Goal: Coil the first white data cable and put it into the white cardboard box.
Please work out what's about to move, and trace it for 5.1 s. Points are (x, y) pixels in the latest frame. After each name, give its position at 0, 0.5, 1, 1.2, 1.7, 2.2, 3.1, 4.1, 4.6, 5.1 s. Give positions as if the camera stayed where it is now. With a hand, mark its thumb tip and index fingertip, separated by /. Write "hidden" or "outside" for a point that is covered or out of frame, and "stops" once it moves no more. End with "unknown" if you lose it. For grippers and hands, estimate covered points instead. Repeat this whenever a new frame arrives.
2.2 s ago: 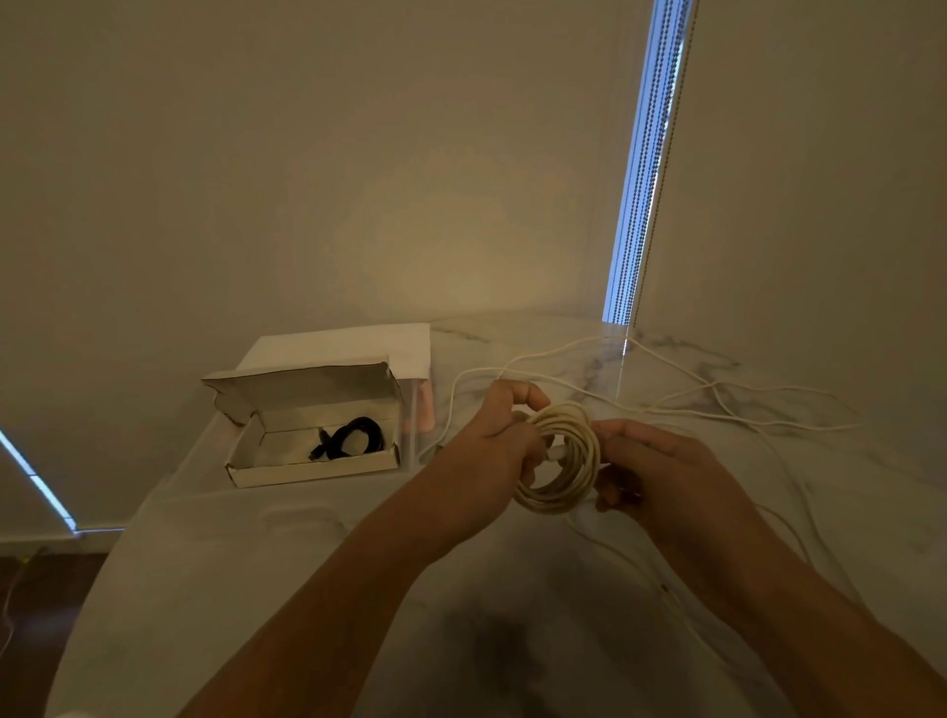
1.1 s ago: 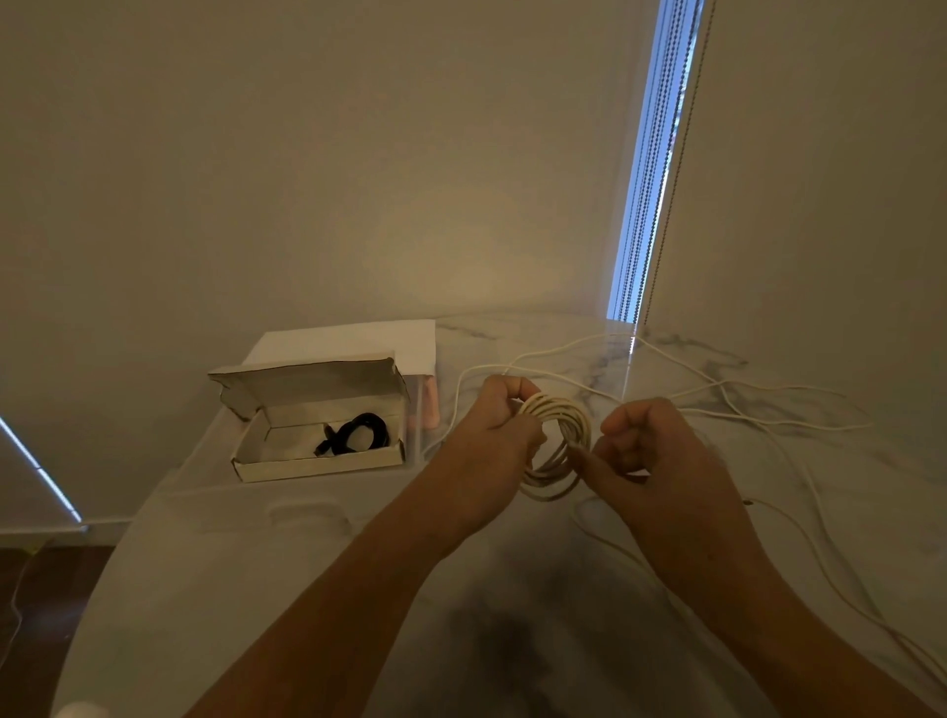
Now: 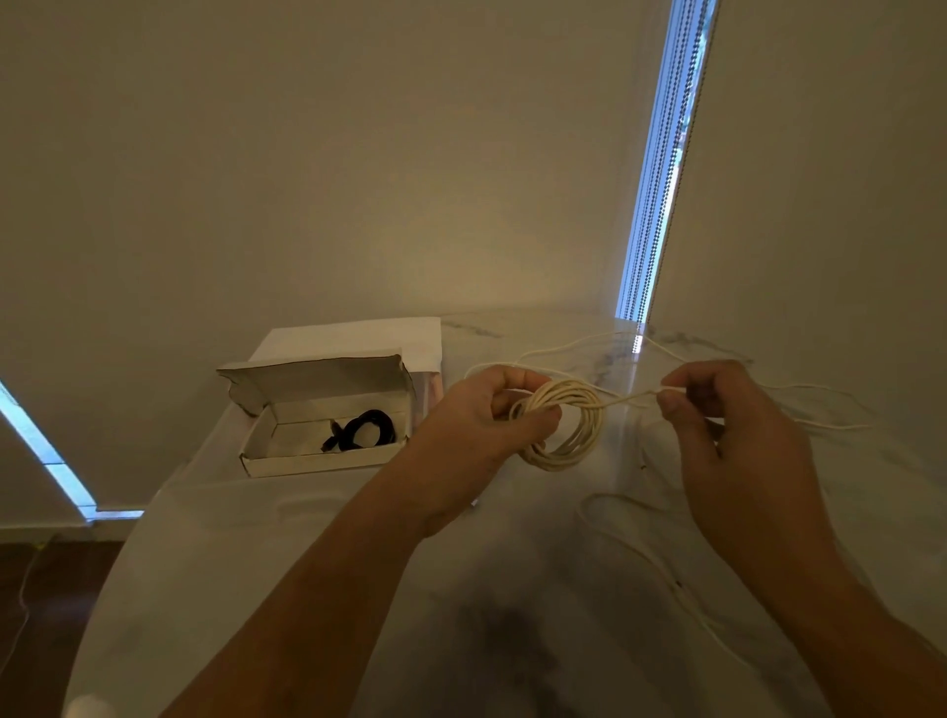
cream-white data cable: (562, 423) (570, 419) (565, 380) (584, 380) (602, 392) (596, 393) (588, 403) (331, 419) (300, 419) (302, 427)
left hand: (555, 414)/(554, 392) (561, 421)/(564, 392) (555, 384)/(551, 354) (572, 381)/(567, 353) (580, 391)/(586, 366) (573, 394)/(574, 372) (566, 398)/(563, 382) (290, 418)/(279, 421) (257, 413)/(251, 420) (248, 421)/(255, 414)
right hand: (672, 393)/(667, 393) (715, 369)/(716, 367) (660, 411)/(664, 391) (636, 413)/(633, 394) (634, 415)/(612, 406) (637, 407)/(600, 392) (624, 405)/(596, 417) (353, 402)/(372, 422) (331, 420)/(340, 421) (319, 425)/(330, 421)

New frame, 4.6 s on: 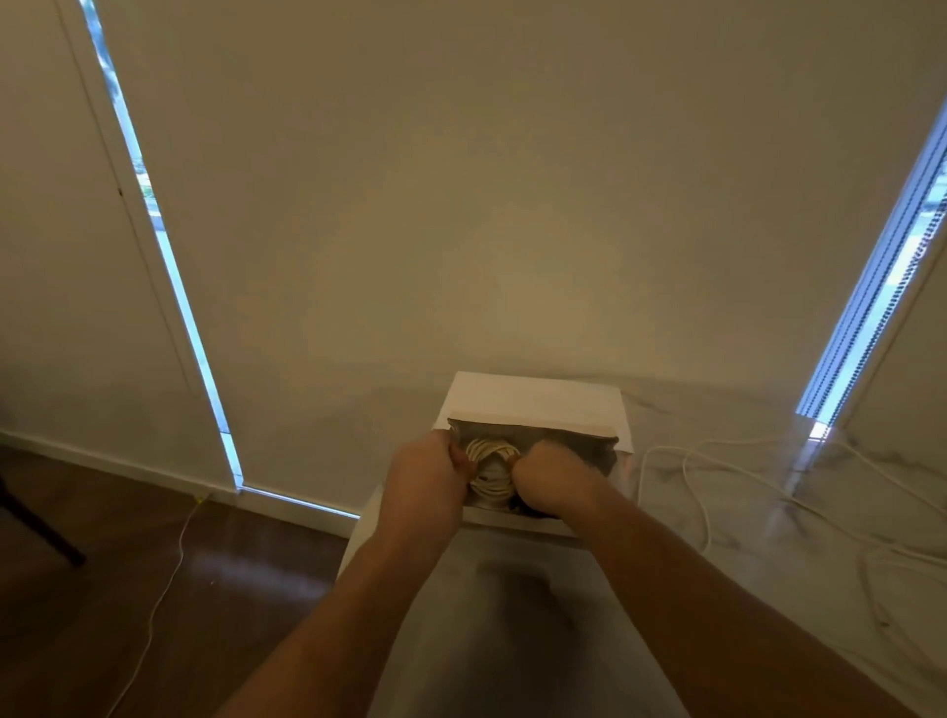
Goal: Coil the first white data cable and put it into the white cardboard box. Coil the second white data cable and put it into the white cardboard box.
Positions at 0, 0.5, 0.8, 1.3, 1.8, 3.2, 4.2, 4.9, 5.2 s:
cream-white data cable: (491, 471) (489, 477) (493, 487) (494, 491) (487, 486) stops
white data cable: (903, 486) (903, 486) (903, 486) (903, 486) (903, 486) (908, 561) outside (849, 550) (874, 548)
left hand: (470, 464)/(465, 469) (455, 466)/(456, 459) (455, 475)/(453, 468) (470, 464)/(470, 463) (616, 513)/(623, 513) (790, 540)/(787, 547) (783, 499)/(826, 513) (672, 437)/(693, 417) (718, 463)/(717, 425)
right hand: (525, 481)/(526, 481) (514, 483)/(519, 480) (510, 479)/(521, 479) (510, 473)/(530, 484) (643, 511)/(661, 542) (820, 550)/(815, 545) (825, 569)/(821, 539) (797, 647)/(758, 584) (820, 661)/(806, 651)

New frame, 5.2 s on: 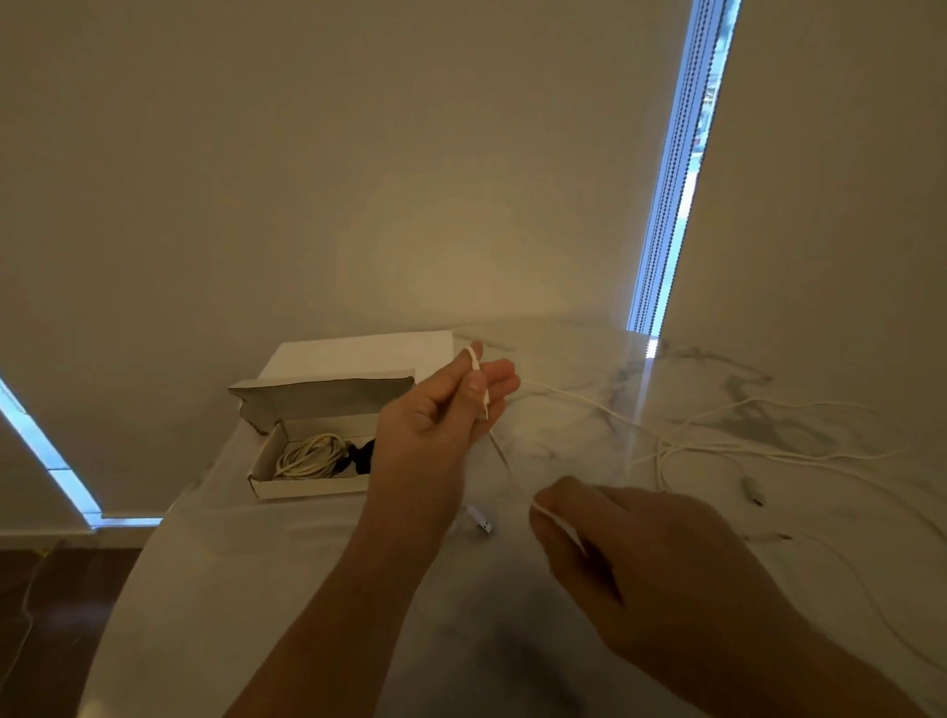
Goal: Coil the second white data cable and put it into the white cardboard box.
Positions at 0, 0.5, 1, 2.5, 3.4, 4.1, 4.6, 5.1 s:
white data cable: (488, 415) (586, 438) (582, 435) (513, 400) (571, 433) (478, 399) (549, 436) (575, 458)
left hand: (475, 377)/(480, 341) (561, 435)/(596, 454) (570, 437)/(622, 437) (514, 405)/(542, 409) (568, 437)/(610, 436) (476, 392)/(494, 376) (550, 434)/(576, 453) (557, 445)/(621, 465)
right hand: (538, 536)/(538, 531) (635, 434)/(644, 436) (661, 404)/(645, 403) (546, 509)/(539, 516) (650, 409)/(632, 414) (537, 538)/(502, 479) (591, 477)/(588, 478) (660, 422)/(636, 407)

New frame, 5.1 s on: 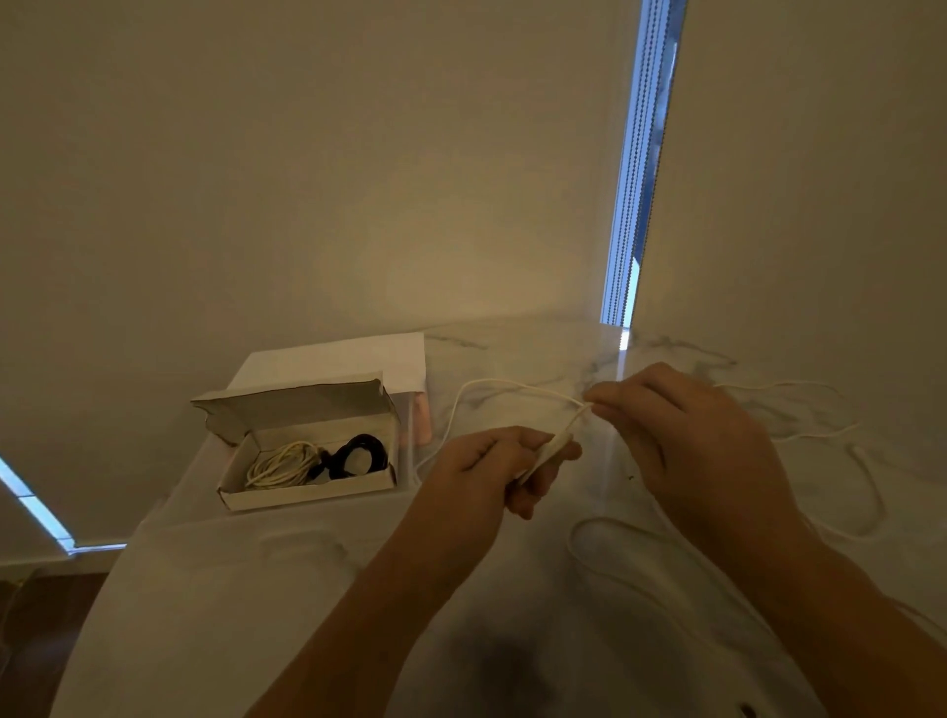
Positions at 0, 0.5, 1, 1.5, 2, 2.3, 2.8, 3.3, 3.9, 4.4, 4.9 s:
white data cable: (550, 452) (506, 415) (417, 390) (488, 422) (542, 456) (539, 451) (492, 412) (442, 403) (533, 461) (555, 454) (567, 451)
left hand: (519, 438)/(578, 455) (489, 403)/(534, 384) (404, 374)/(429, 355) (482, 412)/(515, 427) (515, 454)/(565, 462) (516, 436)/(568, 446) (460, 389)/(504, 381) (433, 388)/(453, 372) (523, 448)/(557, 450) (555, 468)/(578, 479) (553, 453)/(574, 446)
right hand: (615, 410)/(595, 397) (594, 425)/(568, 397) (495, 524)/(477, 484) (511, 489)/(503, 494) (582, 428)/(579, 426) (598, 409)/(576, 405) (535, 463)/(521, 433) (473, 540)/(466, 525) (557, 451)/(561, 458) (607, 429)/(580, 421) (605, 416)/(579, 410)

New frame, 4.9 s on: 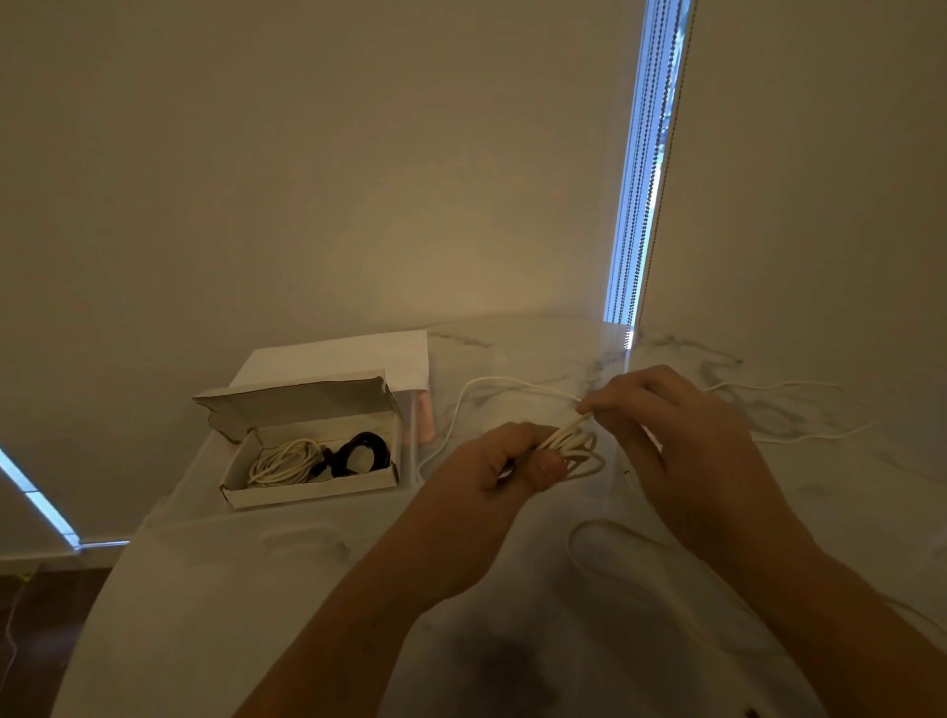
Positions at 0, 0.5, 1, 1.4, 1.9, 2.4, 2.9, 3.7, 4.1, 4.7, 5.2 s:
white data cable: (571, 450) (553, 456) (554, 461) (553, 459) (551, 456) (533, 447) (547, 440) (547, 431) (532, 431) (537, 446) (395, 425)
left hand: (557, 452)/(578, 445) (533, 431)/(563, 426) (535, 432)/(561, 430) (531, 430)/(559, 428) (527, 433)/(550, 434) (516, 424)/(534, 438) (531, 428)/(548, 422) (517, 419)/(538, 404) (505, 416)/(526, 404) (519, 429)/(540, 421) (378, 404)/(376, 408)
right hand: (610, 414)/(584, 409) (581, 431)/(561, 422) (585, 435)/(558, 431) (578, 437)/(555, 442) (538, 473)/(543, 429) (593, 435)/(597, 429) (649, 391)/(654, 393) (586, 425)/(561, 432) (577, 431)/(548, 450) (567, 437)/(567, 439) (427, 412)/(436, 426)

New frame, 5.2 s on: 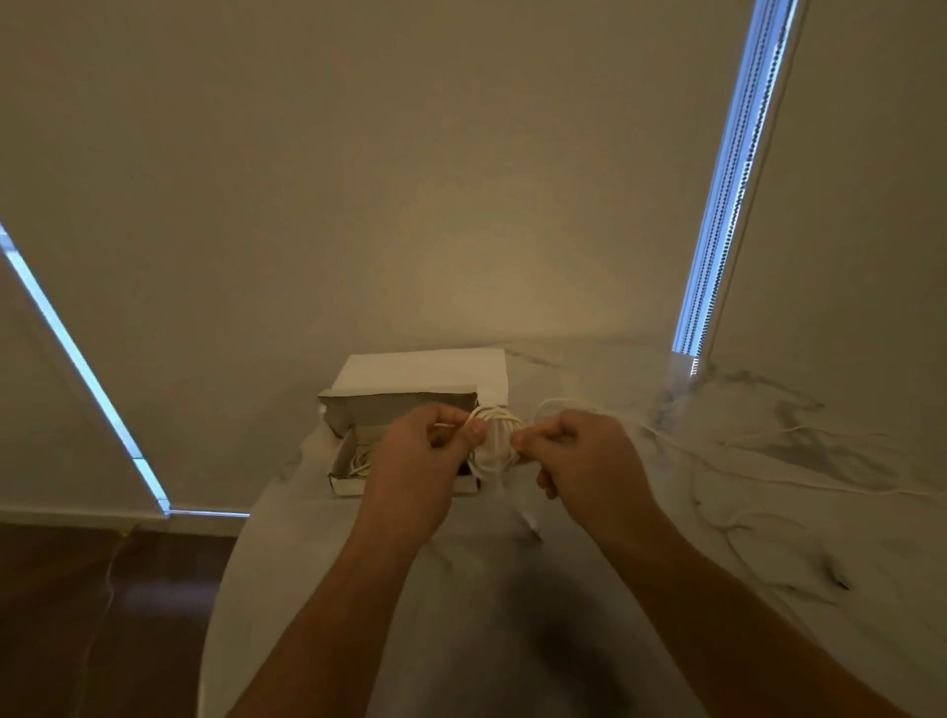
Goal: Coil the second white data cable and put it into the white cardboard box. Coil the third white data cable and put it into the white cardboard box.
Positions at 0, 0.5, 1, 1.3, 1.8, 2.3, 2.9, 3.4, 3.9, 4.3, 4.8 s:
white data cable: (494, 440) (429, 443) (437, 445) (440, 452) stops
white data cable: (725, 471) (725, 471) (725, 471) (725, 471) (725, 471) (725, 471) (732, 471) (667, 490) (604, 436) (578, 447) (628, 463)
left hand: (480, 419)/(478, 422) (418, 429)/(410, 447) (425, 433)/(413, 447) (434, 441)/(411, 448) (468, 404)/(459, 428) (545, 446)/(539, 475) (627, 442)/(624, 453) (668, 480)/(681, 502) (569, 403)/(597, 392) (545, 403)/(552, 379) (616, 460)/(643, 474)
right hand: (521, 430)/(527, 443) (442, 422)/(456, 432) (445, 430)/(466, 436) (454, 436)/(466, 441) (539, 463)/(543, 478) (539, 513)/(547, 512) (612, 502)/(620, 485) (648, 496)/(623, 483) (635, 498)/(620, 491) (607, 510)/(594, 478) (652, 473)/(647, 473)

